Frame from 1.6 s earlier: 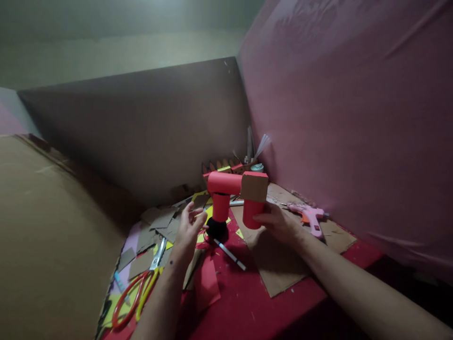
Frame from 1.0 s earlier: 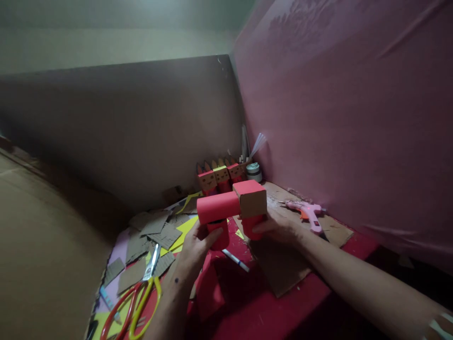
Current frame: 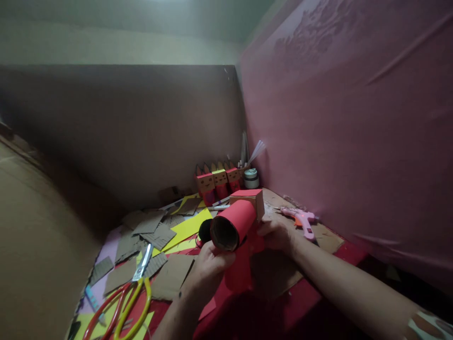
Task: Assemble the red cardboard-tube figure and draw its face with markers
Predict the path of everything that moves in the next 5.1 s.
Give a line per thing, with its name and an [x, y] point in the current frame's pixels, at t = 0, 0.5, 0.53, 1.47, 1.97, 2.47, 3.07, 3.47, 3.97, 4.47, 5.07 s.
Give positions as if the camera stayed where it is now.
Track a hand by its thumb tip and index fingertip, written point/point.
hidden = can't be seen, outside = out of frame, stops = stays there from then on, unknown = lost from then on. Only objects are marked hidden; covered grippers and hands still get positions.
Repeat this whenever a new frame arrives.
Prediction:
red cardboard-tube figure with box head: [239, 223] [239, 200] [238, 201] [244, 208] [246, 209] [244, 210] [247, 210] stops
left hand: [237, 257]/[247, 244] [205, 221]/[195, 211] [205, 221]/[195, 212] [224, 229]/[217, 221] [231, 235]/[224, 227] [237, 241]/[230, 231] [241, 243]/[234, 232] [236, 242]/[233, 236] [230, 240]/[231, 244] [233, 242]/[235, 248] [233, 242]/[235, 248]
right hand: [260, 236]/[244, 225] [254, 224]/[250, 209] [253, 225]/[250, 209] [240, 231]/[243, 220] [242, 240]/[245, 220] [251, 241]/[243, 224] [250, 242]/[244, 222] [261, 225]/[254, 216] [272, 200]/[270, 202] [250, 208]/[246, 212] [277, 194]/[275, 199]

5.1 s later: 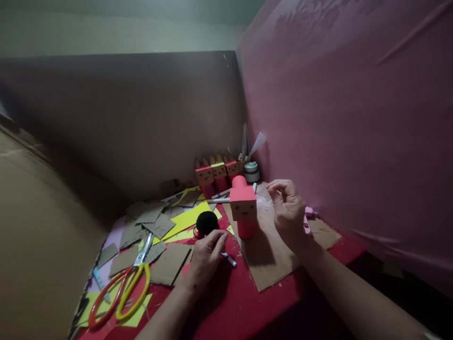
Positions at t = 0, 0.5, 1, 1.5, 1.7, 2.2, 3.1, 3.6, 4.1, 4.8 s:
left hand: [227, 235]/[229, 240] [225, 233]/[227, 233] [221, 231]/[221, 230] [220, 231]/[221, 230] [220, 232]/[221, 230] stops
right hand: [271, 189]/[269, 193] [263, 185]/[260, 183] [271, 181]/[266, 179] [262, 187]/[258, 187] [260, 191]/[257, 190] [259, 197]/[256, 195] [245, 234]/[237, 215] [247, 236]/[237, 215] [244, 231]/[238, 215] [244, 228]/[241, 213]

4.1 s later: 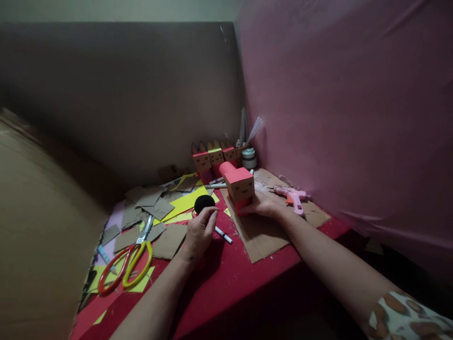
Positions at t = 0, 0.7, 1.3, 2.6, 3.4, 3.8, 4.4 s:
left hand: [216, 213]/[220, 213] [215, 213]/[220, 213] [216, 212]/[220, 213] [214, 213]/[219, 213] [215, 212]/[218, 212] [215, 212]/[217, 212] [235, 210]/[213, 188]
right hand: [239, 213]/[234, 198] [239, 210]/[237, 197] [242, 210]/[239, 198] [249, 205]/[236, 188] [242, 215]/[236, 201] [244, 217]/[236, 204] [256, 187]/[251, 178]

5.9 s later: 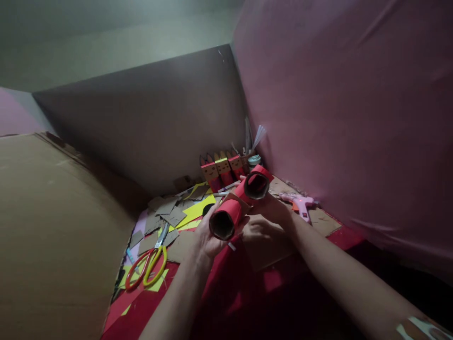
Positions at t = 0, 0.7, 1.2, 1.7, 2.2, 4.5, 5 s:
red cardboard-tube figure with box head: [239, 202] [246, 180] [247, 183] [249, 185] [250, 188] [245, 196] [227, 228]
scissors with red and yellow handles: [151, 259] [157, 256] [152, 259] [139, 252] [197, 235] [175, 240] [171, 234]
left hand: [222, 204]/[232, 198] [164, 247]/[161, 244] [147, 266]/[145, 259] [134, 257]/[129, 244] [191, 246]/[195, 225] [194, 222]/[192, 224] [193, 227]/[192, 224]

